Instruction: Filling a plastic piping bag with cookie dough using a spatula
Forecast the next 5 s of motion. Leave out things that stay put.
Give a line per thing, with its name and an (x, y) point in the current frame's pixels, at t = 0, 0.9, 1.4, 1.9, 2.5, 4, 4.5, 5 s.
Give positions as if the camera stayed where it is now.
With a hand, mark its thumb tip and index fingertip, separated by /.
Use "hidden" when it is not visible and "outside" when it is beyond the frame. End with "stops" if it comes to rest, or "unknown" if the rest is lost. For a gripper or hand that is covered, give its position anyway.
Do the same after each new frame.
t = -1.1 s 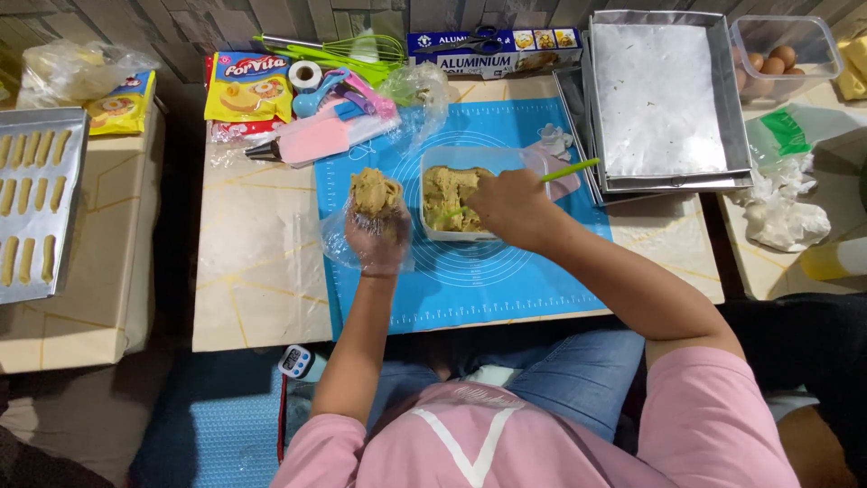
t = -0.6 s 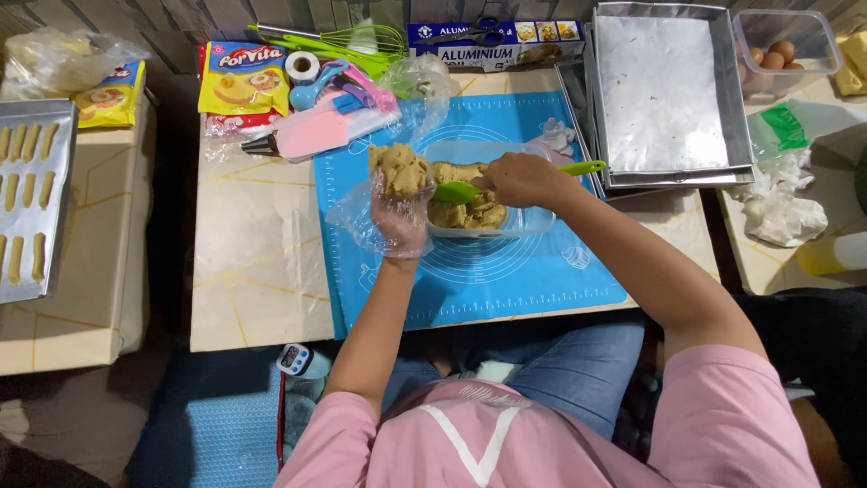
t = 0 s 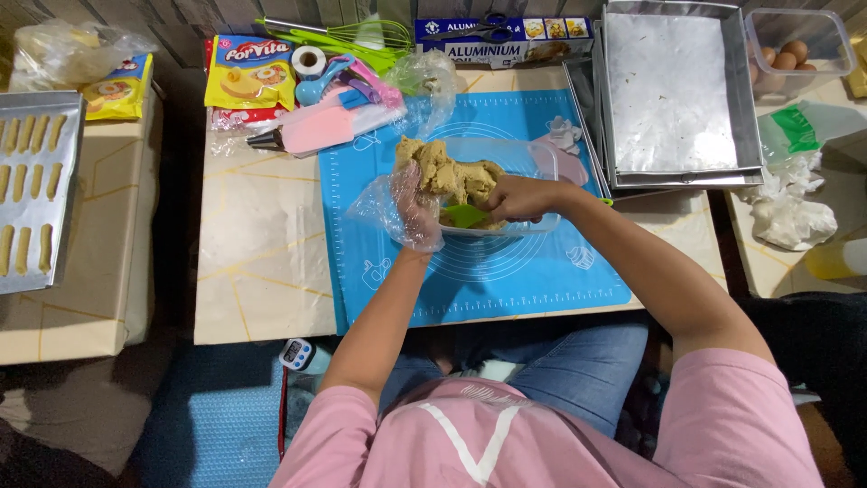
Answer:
green silicone spatula: (522, 209) (527, 204) (541, 193) (547, 148) (544, 122) (483, 103) (548, 82) (537, 109)
clear plastic piping bag with dough: (409, 192) (400, 182) (390, 198) (410, 139) (439, 92) (410, 88) (422, 99) (429, 103)
left hand: (429, 194)/(414, 164) (394, 151)/(415, 142) (387, 165)/(415, 154) (379, 112)/(411, 97) (430, 111)/(440, 96) (459, 121)/(435, 57) (448, 140)/(445, 48) (439, 125)/(444, 41)
right hand: (497, 213)/(506, 218) (468, 202)/(482, 220) (460, 183)/(469, 192) (522, 116)/(517, 83) (525, 90)/(508, 37) (482, 100)/(448, 70) (539, 82)/(549, 31) (535, 96)/(531, 52)

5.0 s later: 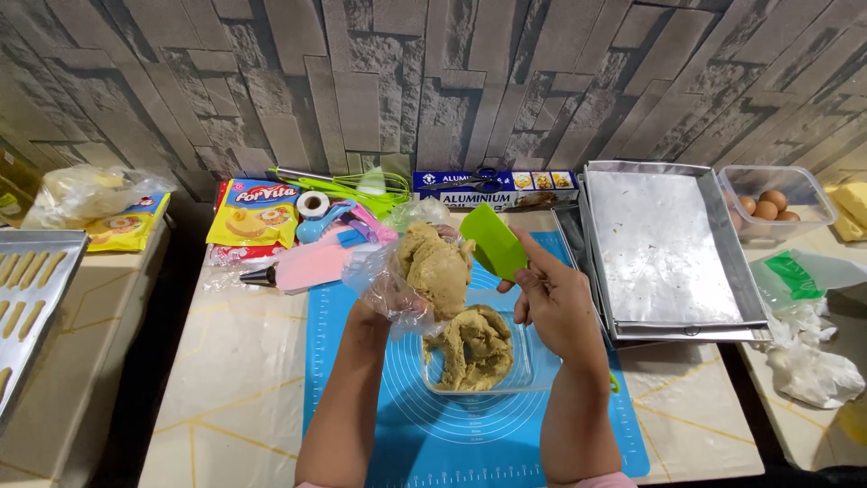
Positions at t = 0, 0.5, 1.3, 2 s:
green silicone spatula: (531, 282) (511, 293) (559, 297) (553, 290)
left hand: (430, 297)/(439, 215) (432, 298)/(445, 222) (424, 274)/(440, 242) (470, 279)/(449, 234)
right hand: (528, 270)/(522, 230) (506, 284)/(482, 251) (562, 304)/(544, 268) (550, 277)/(526, 273)

